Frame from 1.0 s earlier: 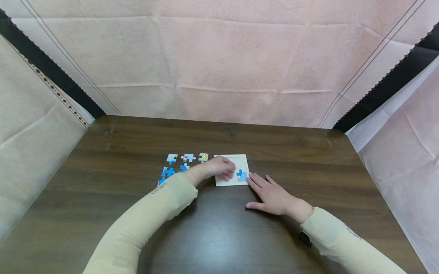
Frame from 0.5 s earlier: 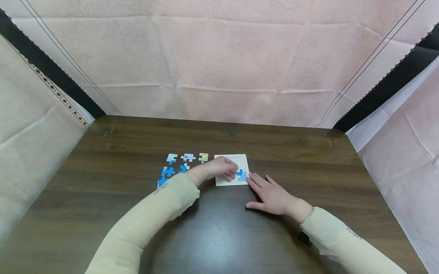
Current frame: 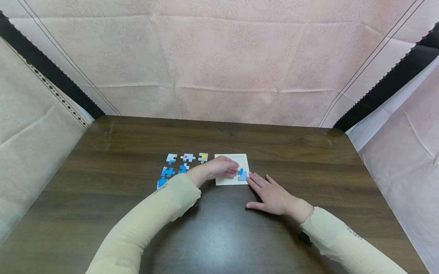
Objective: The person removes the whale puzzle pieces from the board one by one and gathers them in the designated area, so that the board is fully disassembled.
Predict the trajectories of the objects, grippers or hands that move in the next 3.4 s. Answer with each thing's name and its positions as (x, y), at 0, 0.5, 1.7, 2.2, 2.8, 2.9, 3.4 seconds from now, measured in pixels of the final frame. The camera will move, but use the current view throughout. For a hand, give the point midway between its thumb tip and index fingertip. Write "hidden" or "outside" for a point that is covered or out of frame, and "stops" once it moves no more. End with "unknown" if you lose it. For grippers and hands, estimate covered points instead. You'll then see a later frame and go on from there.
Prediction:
blue corner puzzle piece: (242, 175) (243, 174) (231, 167) (219, 169) (211, 172) (210, 175) hidden
left hand: (237, 167) (240, 167) (228, 161) (216, 163) (208, 167) (207, 168) unknown

